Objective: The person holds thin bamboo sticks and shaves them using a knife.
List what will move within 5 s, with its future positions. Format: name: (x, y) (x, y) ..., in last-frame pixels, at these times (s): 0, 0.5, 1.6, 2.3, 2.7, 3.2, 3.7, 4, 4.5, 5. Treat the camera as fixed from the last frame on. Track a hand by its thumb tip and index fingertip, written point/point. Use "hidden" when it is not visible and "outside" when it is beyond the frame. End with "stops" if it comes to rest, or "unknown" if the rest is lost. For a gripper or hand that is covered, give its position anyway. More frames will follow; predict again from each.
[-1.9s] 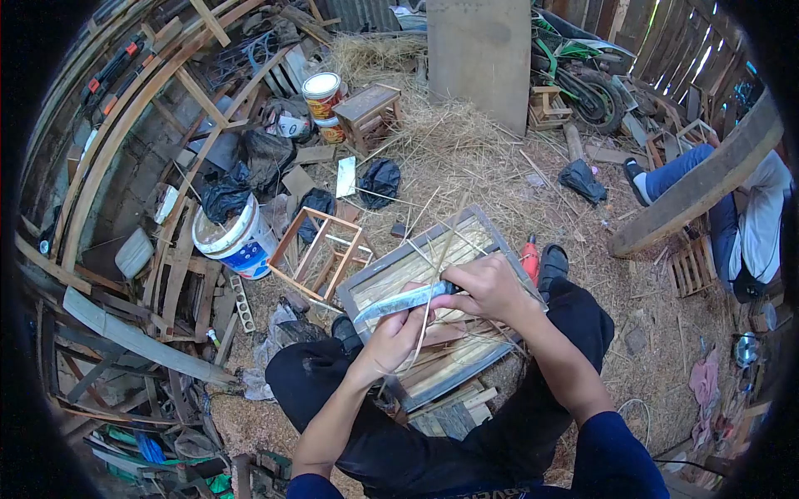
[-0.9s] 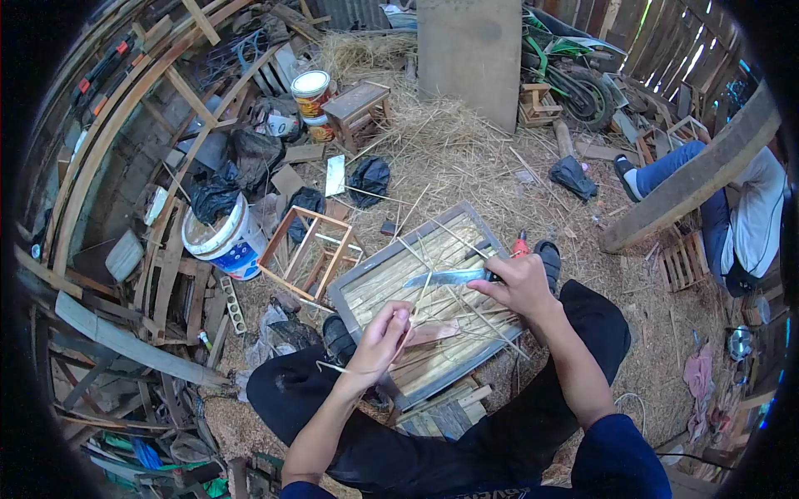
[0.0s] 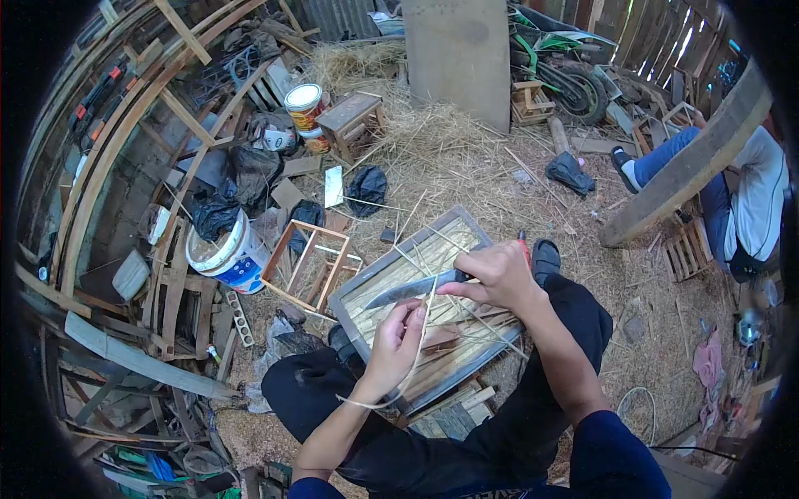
knife with black handle: (432, 283) (512, 234) (428, 279) (460, 226) (447, 260) (389, 303) (412, 291) (502, 204) (408, 282) (407, 312)
thin bamboo stick: (424, 324) (374, 332) (423, 314) (452, 246) (453, 227) (427, 200) (436, 197) (448, 236) (416, 204) (458, 198)
left hand: (421, 313)/(425, 308) (379, 306)/(389, 310) (429, 313)/(438, 316) (424, 308)/(432, 312) (413, 310)/(422, 318) (403, 311)/(407, 320) (395, 316)/(401, 316) (396, 337)/(400, 336) (389, 305)/(404, 311) (410, 314)/(416, 319)
right hand: (442, 291)/(475, 274) (515, 244)/(532, 243) (428, 300)/(429, 291) (443, 250)/(449, 258) (430, 272)/(439, 274) (399, 311)/(416, 296) (421, 299)/(442, 285) (502, 218)/(513, 224) (420, 291)/(435, 284) (419, 319)/(429, 300)

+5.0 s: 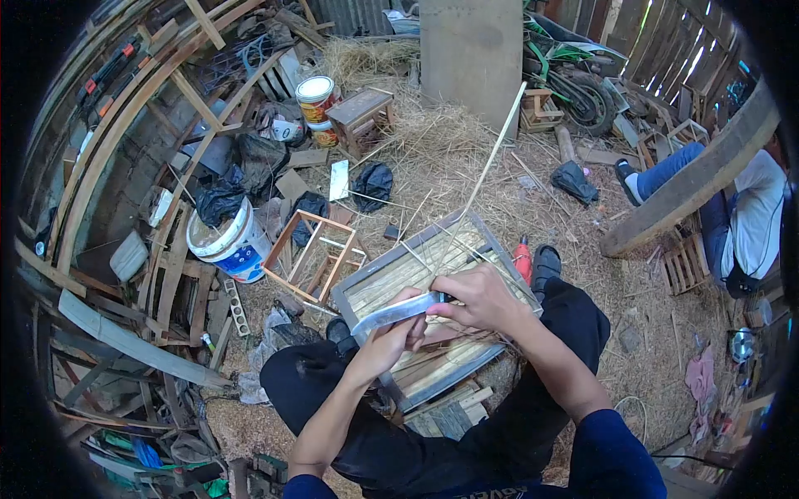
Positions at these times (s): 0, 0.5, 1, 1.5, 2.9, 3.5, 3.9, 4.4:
knife with black handle: (418, 304) (518, 212) (431, 275) (414, 306) (481, 224) (437, 246) (420, 291) (436, 289)
thin bamboo stick: (476, 195) (478, 226) (447, 194) (484, 193) (442, 214) (395, 261) (397, 289) (425, 303)
left hand: (423, 306)/(428, 312) (415, 328)/(424, 340) (409, 295)/(414, 306) (423, 310)/(426, 309) (416, 314)/(417, 329) (399, 283)/(408, 273) (408, 296)/(414, 288) (421, 313)/(427, 312)
right hand: (430, 313)/(441, 294) (523, 226)/(527, 224) (442, 284)/(455, 275) (424, 315)/(439, 296) (486, 237)/(502, 232) (443, 259)/(462, 250) (429, 300)/(451, 288) (447, 298)/(472, 283)

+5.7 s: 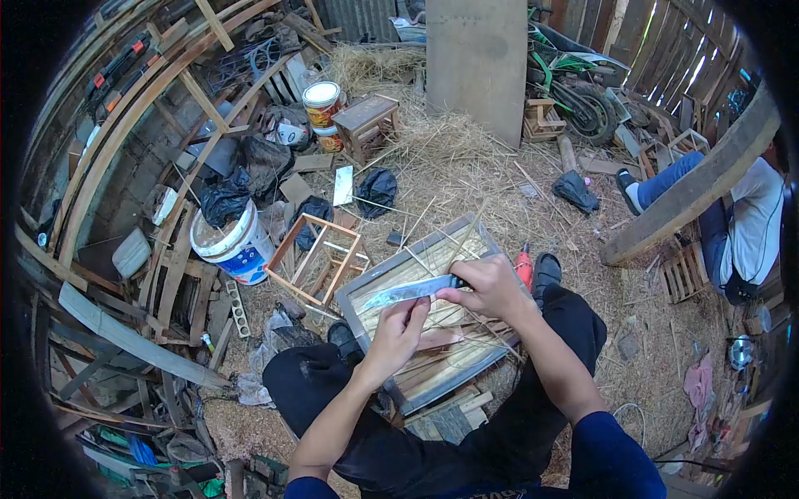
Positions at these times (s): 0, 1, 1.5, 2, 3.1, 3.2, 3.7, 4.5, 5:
knife with black handle: (428, 287) (486, 252) (522, 219) (454, 272) (469, 240) (472, 236) (468, 250) (450, 279) (453, 266)
thin bamboo stick: (431, 297) (445, 295) (432, 277) (414, 264) (400, 272) (398, 274) (406, 278) (396, 278) (392, 274)
left hand: (424, 299)/(427, 302) (406, 325)/(403, 334) (397, 324)/(395, 333) (404, 295)/(416, 301) (403, 288)/(397, 282) (399, 290)/(394, 283) (407, 290)/(405, 286) (395, 286)/(394, 280) (390, 282)/(392, 279)
right hand: (439, 296)/(457, 279) (493, 263)/(511, 249) (523, 234)/(538, 231) (458, 285)/(479, 273) (492, 255)/(492, 236) (499, 252)/(498, 235) (486, 251)/(479, 239) (470, 293)/(462, 258) (483, 275)/(475, 255)

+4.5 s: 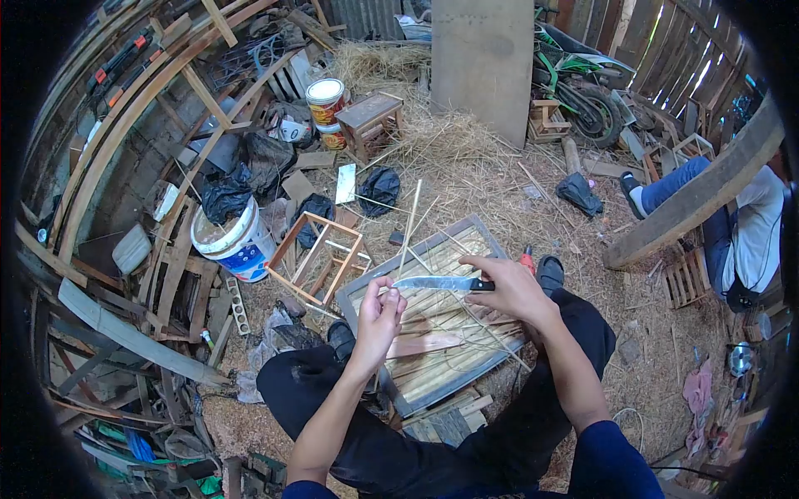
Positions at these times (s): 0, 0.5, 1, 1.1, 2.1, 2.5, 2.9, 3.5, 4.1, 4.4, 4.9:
knife with black handle: (453, 283) (456, 270) (463, 284) (459, 289) (438, 287) (440, 277) (448, 275) (468, 262) (465, 271) (426, 278) (460, 251)
thin bamboo stick: (398, 281) (394, 277) (401, 276) (403, 275) (405, 266) (406, 258) (420, 249) (439, 234) (424, 258) (441, 264) (459, 246)
left hand: (397, 290)/(396, 283) (392, 285)/(394, 282) (390, 279)/(396, 272) (383, 277)/(397, 270) (412, 292)/(412, 277) (405, 288)/(416, 293) (413, 288)/(423, 291) (428, 278)/(439, 280) (413, 291)/(427, 297) (430, 303)/(438, 302) (423, 305)/(434, 309)
right hand: (473, 298)/(466, 261) (487, 280)/(480, 260) (479, 294)/(486, 278) (474, 299)/(481, 283) (453, 294)/(462, 276) (454, 288)/(468, 269) (464, 284)/(478, 264) (480, 270)/(498, 252) (476, 282)/(490, 270) (438, 299)/(447, 284) (451, 261)/(453, 259)

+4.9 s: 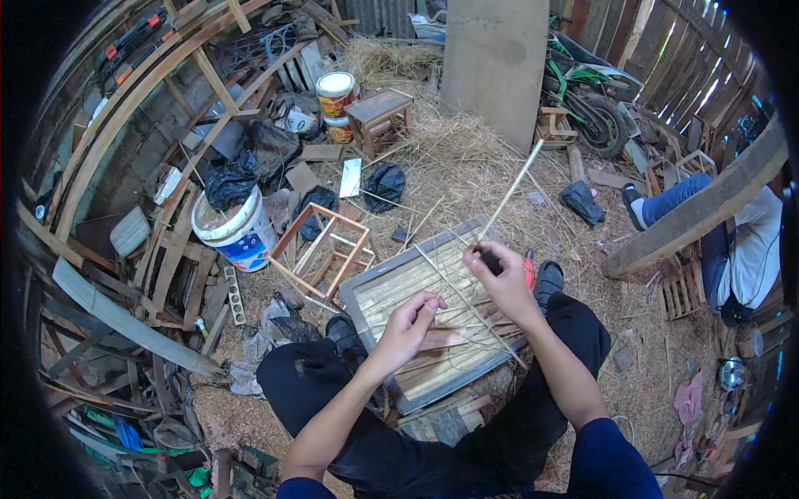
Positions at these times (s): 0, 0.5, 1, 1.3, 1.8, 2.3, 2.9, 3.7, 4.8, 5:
knife with black handle: (474, 249) (473, 255) (425, 289) (432, 288) (467, 277) (488, 278) (457, 278) (398, 296) (460, 271) (447, 266)
thin bamboo stick: (474, 245) (497, 210) (483, 194) (488, 193) (465, 204) (467, 177) (489, 188) (425, 216) (459, 209) (439, 192)
left hand: (436, 301)/(446, 306) (439, 296)/(450, 300) (436, 294)/(441, 295) (437, 294)/(444, 306) (427, 296)/(436, 307) (461, 285)/(460, 298) (468, 286)/(469, 288) (413, 297)/(416, 301) (415, 296)/(424, 298) (407, 287)/(419, 284)
right hand: (465, 258)/(467, 257) (461, 269)/(465, 262) (445, 301)/(451, 283) (454, 298)/(459, 277) (484, 288)/(495, 272) (504, 290)/(513, 277) (477, 289)/(481, 274) (415, 302)/(418, 289) (474, 278)/(483, 263) (460, 276)/(469, 261)

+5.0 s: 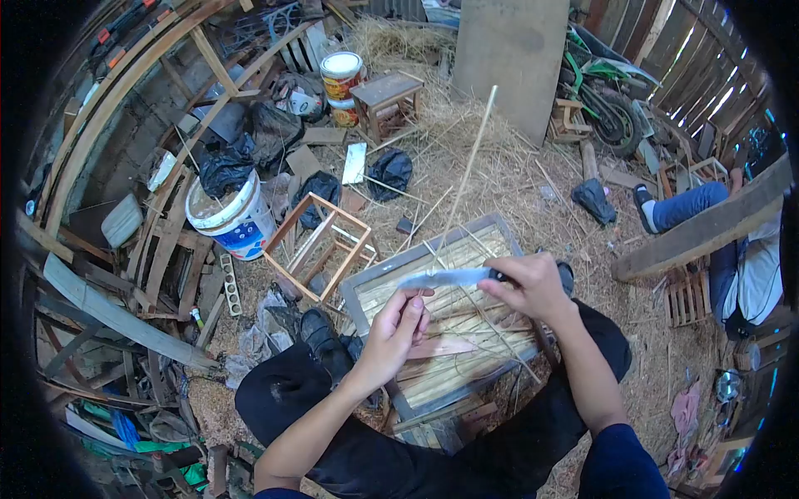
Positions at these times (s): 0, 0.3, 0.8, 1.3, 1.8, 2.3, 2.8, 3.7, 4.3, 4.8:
knife with black handle: (466, 276) (421, 301) (428, 306) (492, 265) (462, 275) (438, 300) (465, 292) (439, 282) (428, 299) (450, 280)
thin bamboo stick: (461, 191) (478, 193) (492, 188) (484, 201) (438, 175) (501, 204) (480, 227) (423, 231) (475, 239) (498, 214)
left hand: (421, 301)/(433, 295) (434, 301)/(439, 281) (438, 311)/(438, 304) (433, 312)/(430, 308) (421, 291)/(431, 293) (462, 304)/(459, 319) (438, 329)/(448, 338) (410, 298)/(419, 309) (444, 305)/(443, 324) (467, 291)/(471, 307)
right hand: (480, 289)/(490, 271) (439, 310)/(449, 292) (449, 315)/(472, 295) (492, 277)/(520, 269) (475, 287)/(502, 281) (457, 311)/(487, 297) (480, 302)/(505, 289) (454, 295)/(483, 287) (450, 308)/(479, 296) (475, 293)/(500, 275)

